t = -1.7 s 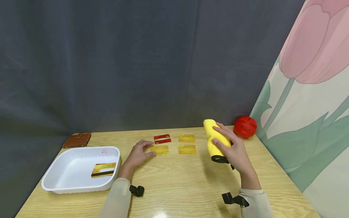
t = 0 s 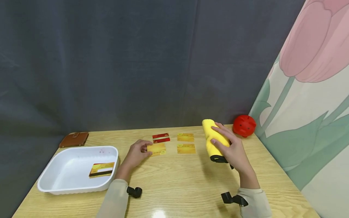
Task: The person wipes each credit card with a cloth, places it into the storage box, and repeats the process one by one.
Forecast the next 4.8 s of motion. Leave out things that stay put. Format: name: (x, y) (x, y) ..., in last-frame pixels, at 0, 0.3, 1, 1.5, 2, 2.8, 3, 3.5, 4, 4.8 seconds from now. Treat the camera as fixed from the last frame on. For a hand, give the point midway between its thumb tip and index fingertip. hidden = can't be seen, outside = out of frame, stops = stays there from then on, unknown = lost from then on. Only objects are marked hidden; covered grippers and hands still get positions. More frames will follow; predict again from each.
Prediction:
rolled yellow cloth: (216, 141) (216, 141) (214, 141) (199, 146) (178, 156) (188, 148) (197, 144) (203, 142) stops
yellow credit card: (156, 149) (157, 149) (160, 147) (164, 144) (161, 147) (169, 144) (168, 142) (170, 146) (166, 142) (163, 139)
left hand: (157, 149) (155, 148) (158, 146) (161, 146) (166, 146) (166, 144) (164, 143) (165, 146) (161, 144) (156, 138)
right hand: (216, 134) (215, 134) (214, 134) (199, 140) (177, 152) (190, 142) (198, 138) (204, 135) stops

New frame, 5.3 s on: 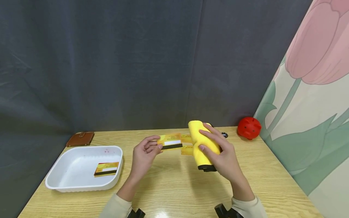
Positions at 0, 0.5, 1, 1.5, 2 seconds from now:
rolled yellow cloth: (203, 145) (184, 155) (183, 155) (196, 148) (207, 145)
yellow credit card: (170, 142) (166, 144) (167, 146) (172, 143) (150, 135)
left hand: (165, 142) (168, 143) (170, 145) (167, 143) (144, 134)
right hand: (204, 140) (183, 150) (182, 150) (196, 142) (207, 138)

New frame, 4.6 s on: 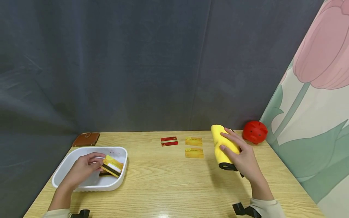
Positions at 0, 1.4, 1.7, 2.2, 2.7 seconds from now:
left hand: (109, 160) (109, 163) (112, 160) (157, 154) (189, 150)

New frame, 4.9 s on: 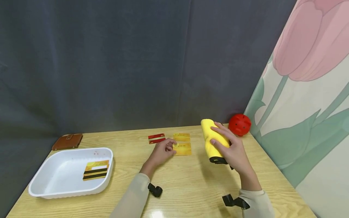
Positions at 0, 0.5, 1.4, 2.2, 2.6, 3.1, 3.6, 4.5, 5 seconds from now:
rolled yellow cloth: (215, 141) (211, 143) (183, 156) (204, 145) (208, 143) (207, 143) (207, 143) (197, 143) (179, 149)
yellow credit card: (182, 149) (173, 146) (166, 148) (170, 145) (170, 141) (167, 146) (161, 140) (164, 139) (161, 142)
left hand: (181, 148) (170, 145) (169, 147) (165, 146) (166, 146) (162, 145) (157, 141) (161, 142) (163, 143)
right hand: (215, 134) (211, 137) (181, 152) (202, 140) (208, 137) (207, 137) (207, 137) (198, 137) (179, 142)

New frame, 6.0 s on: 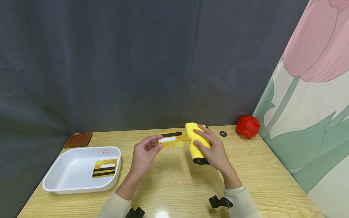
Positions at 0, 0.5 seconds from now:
rolled yellow cloth: (198, 143) (211, 139)
yellow credit card: (171, 140) (135, 137)
left hand: (166, 141) (130, 138)
right hand: (198, 137) (211, 131)

